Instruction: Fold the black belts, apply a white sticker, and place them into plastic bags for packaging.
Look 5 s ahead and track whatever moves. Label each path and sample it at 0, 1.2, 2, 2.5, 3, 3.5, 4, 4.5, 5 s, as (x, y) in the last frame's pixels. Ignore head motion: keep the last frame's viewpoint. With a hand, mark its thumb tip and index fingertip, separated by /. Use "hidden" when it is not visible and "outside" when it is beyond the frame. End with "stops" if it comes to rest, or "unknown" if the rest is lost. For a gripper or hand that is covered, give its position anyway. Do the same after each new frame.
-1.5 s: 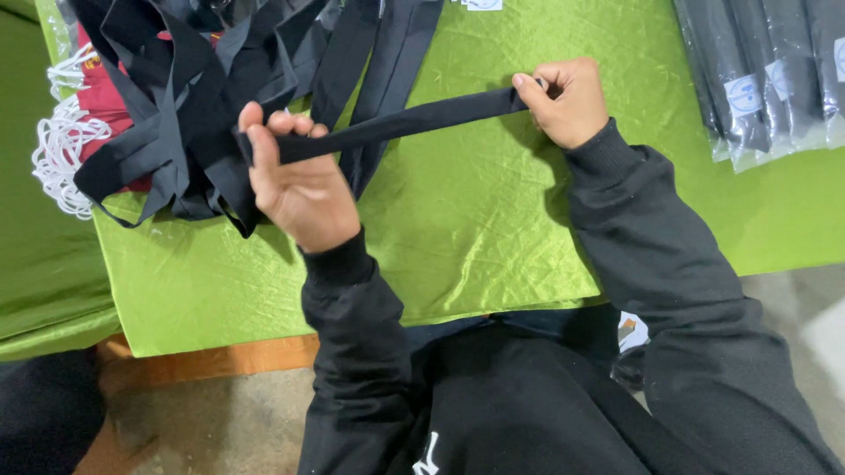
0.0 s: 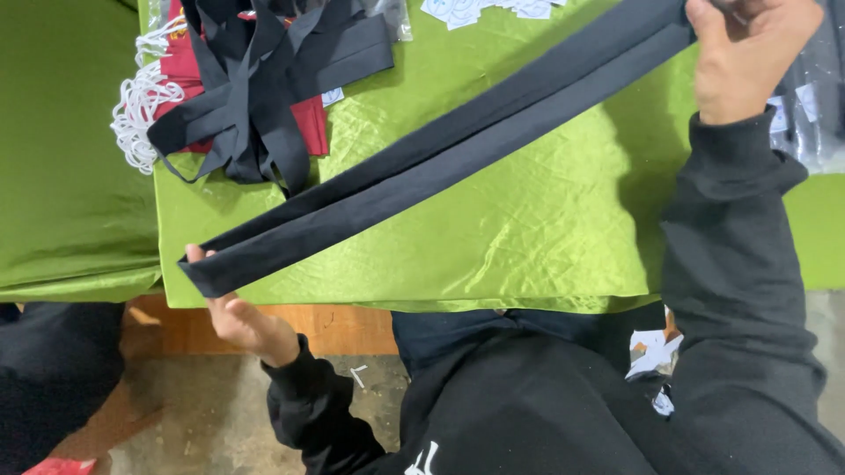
black necktie-like fabric belt: (456, 148) (519, 154) (510, 146) (495, 153) (500, 153) (497, 140) (492, 148) (480, 150) (471, 150)
left hand: (227, 306)/(196, 258) (355, 263)/(351, 238) (554, 165)/(559, 141) (583, 119)/(594, 92) (581, 124)/(602, 105) (542, 156)/(536, 106) (353, 231)/(316, 201) (284, 244)/(267, 239) (289, 234)/(260, 231)

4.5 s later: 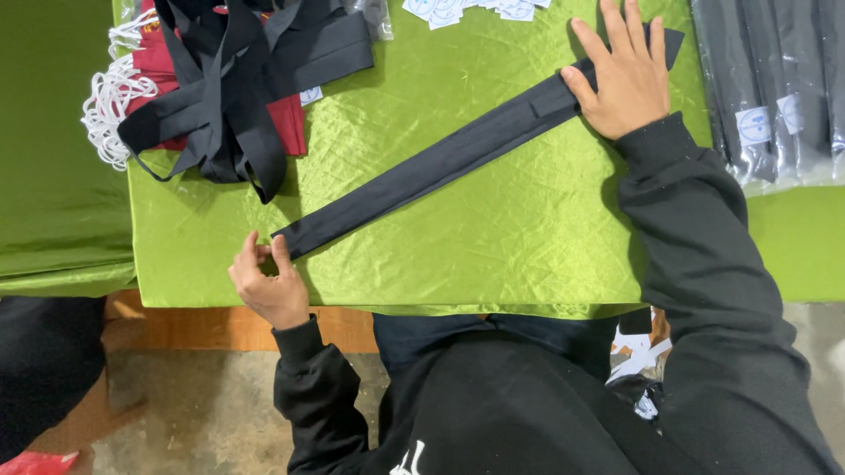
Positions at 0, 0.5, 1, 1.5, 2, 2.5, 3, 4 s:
black necktie-like fabric belt: (475, 145) (466, 145) (462, 148) (465, 151) (468, 150) (467, 136) (462, 147) (516, 114)
left hand: (275, 238)/(257, 233) (280, 228)/(250, 225) (537, 188)/(525, 131) (547, 189)/(527, 123) (543, 188)/(525, 122) (371, 206)/(355, 185) (280, 244)/(265, 249) (436, 189)/(416, 152)
right hand: (566, 66)/(578, 19) (530, 83)/(523, 48) (490, 139)/(467, 100) (613, 42)/(616, 6) (566, 73)/(564, 31) (569, 53)/outside (497, 139)/(492, 79) (495, 125)/(495, 115)

